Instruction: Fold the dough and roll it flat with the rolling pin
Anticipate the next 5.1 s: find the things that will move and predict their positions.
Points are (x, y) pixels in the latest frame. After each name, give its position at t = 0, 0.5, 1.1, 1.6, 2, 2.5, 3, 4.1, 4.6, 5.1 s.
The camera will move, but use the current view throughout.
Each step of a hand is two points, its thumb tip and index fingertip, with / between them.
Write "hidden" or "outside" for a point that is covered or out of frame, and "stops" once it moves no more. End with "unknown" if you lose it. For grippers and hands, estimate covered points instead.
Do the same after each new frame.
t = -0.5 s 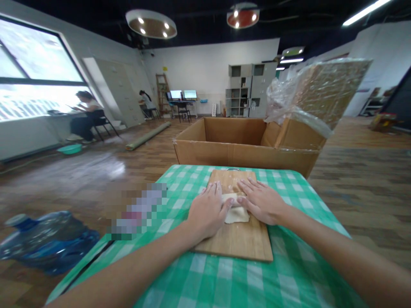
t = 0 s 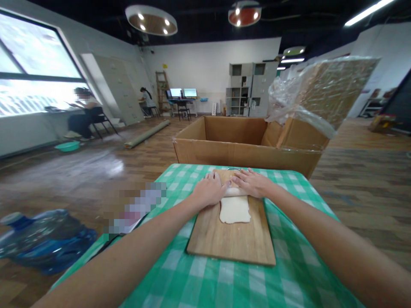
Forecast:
wooden rolling pin: (234, 192) (235, 193) (233, 201) (234, 193) (234, 194) (236, 215) (236, 203) (236, 225) (238, 205) (234, 194)
right hand: (238, 187)/(232, 181) (237, 188)/(232, 181) (240, 198)/(241, 185) (237, 187)/(233, 182) (237, 189)/(234, 184) (243, 245)/(247, 206) (245, 207)/(243, 191) outside/(250, 234) (242, 216)/(245, 192) (241, 187)/(241, 186)

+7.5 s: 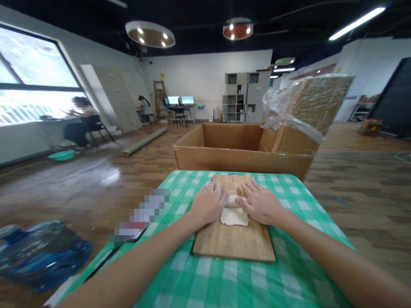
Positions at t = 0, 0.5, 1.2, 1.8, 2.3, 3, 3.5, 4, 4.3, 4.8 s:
wooden rolling pin: (233, 202) (233, 209) (229, 196) (229, 196) (227, 211) (222, 207) (223, 197) (223, 209) (229, 219) (226, 212)
left hand: (228, 195)/(224, 190) (227, 215)/(220, 198) (219, 189)/(223, 184) (221, 189)/(223, 185) (224, 218)/(215, 198) (220, 212)/(212, 197) (212, 193)/(214, 189) (224, 223)/(215, 199) (233, 261)/(220, 218) (226, 231)/(216, 206)
right hand: (237, 200)/(241, 186) (239, 226)/(242, 198) (233, 188)/(231, 183) (232, 190)/(236, 179) (232, 226)/(236, 197) (229, 202)/(227, 189) (226, 188)/(222, 184) (229, 207)/(231, 189) (240, 243)/(238, 205) (232, 217)/(231, 194)

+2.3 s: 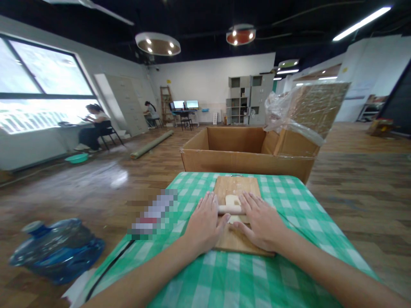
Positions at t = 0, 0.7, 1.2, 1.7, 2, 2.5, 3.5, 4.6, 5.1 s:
wooden rolling pin: (230, 210) (226, 206) (226, 197) (227, 208) (232, 217) (229, 210) (223, 205) (224, 207) (223, 199)
left hand: (227, 216)/(219, 198) (224, 211)/(216, 196) (216, 193)/(218, 189) (227, 220)/(219, 199) (236, 254)/(224, 216) (230, 227)/(220, 205) (223, 209)/(216, 194) (225, 212)/(216, 196) (214, 199)/(217, 194)
right hand: (235, 222)/(238, 197) (232, 201)/(230, 190) (230, 188)/(226, 185) (232, 206)/(234, 189) (242, 238)/(240, 204) (234, 214)/(234, 194) (225, 196)/(228, 184) (228, 198)/(227, 187) (222, 190)/(221, 183)

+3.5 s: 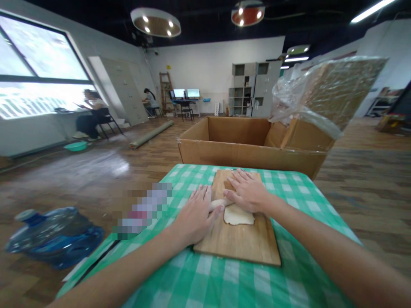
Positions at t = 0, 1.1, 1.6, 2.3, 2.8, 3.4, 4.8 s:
wooden rolling pin: (222, 203) (223, 205) (222, 195) (227, 214) (231, 220) (223, 193) (228, 210)
left hand: (222, 207)/(215, 189) (224, 211)/(215, 192) (212, 195)/(216, 189) (226, 237)/(217, 207) (230, 254)/(219, 216) unknown
right hand: (225, 193)/(229, 179) (227, 196)/(227, 182) (222, 185)/(220, 177) (234, 233)/(234, 199) (243, 255)/(239, 207) (226, 185)/(222, 179) (231, 216)/(237, 195)

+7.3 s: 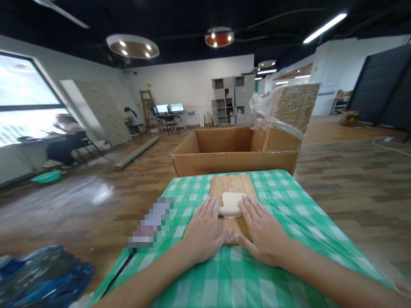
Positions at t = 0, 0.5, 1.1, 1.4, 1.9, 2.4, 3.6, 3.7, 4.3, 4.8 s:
wooden rolling pin: (229, 210) (230, 213) (231, 198) (231, 193) (232, 196) (231, 208) (232, 202) (233, 199) (233, 191) (233, 197)
left hand: (230, 231)/(221, 203) (232, 235)/(225, 206) (230, 194)/(230, 189) (229, 184)/(229, 183) (230, 190)/(228, 187) (229, 219)/(225, 199) (232, 202)/(226, 191) (232, 196)/(226, 188) (230, 182)/(229, 177) (230, 192)/(226, 189)
right hand: (237, 239)/(239, 203) (238, 254)/(239, 208) (234, 198)/(235, 188) (235, 189)/(232, 187) (234, 195)/(236, 187) (239, 236)/(241, 204) (237, 202)/(238, 191) (237, 196)/(236, 190) (237, 184)/(231, 180) (237, 197)/(237, 190)

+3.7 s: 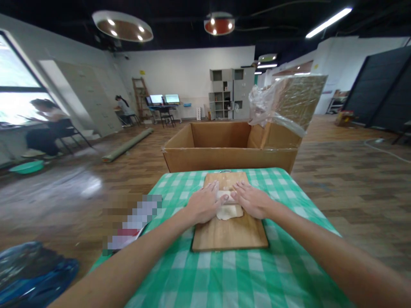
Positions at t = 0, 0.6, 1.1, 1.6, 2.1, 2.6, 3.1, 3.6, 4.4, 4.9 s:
wooden rolling pin: (227, 199) (228, 190) (227, 197) (226, 211) (224, 218) (226, 202) (227, 191) stops
left hand: (226, 196)/(221, 187) (225, 180)/(224, 175) (225, 192)/(220, 187) (227, 228)/(218, 201) (226, 252)/(218, 210) (227, 206)/(219, 191) (224, 183)/(224, 179) (223, 180)/(225, 178) (223, 180)/(225, 178) (223, 183)/(224, 178)
right hand: (233, 197)/(231, 189) (232, 182)/(226, 178) (232, 198)/(232, 189) (233, 243)/(236, 205) (237, 272)/(236, 217) (230, 210)/(234, 190) (234, 185)/(227, 180) stops

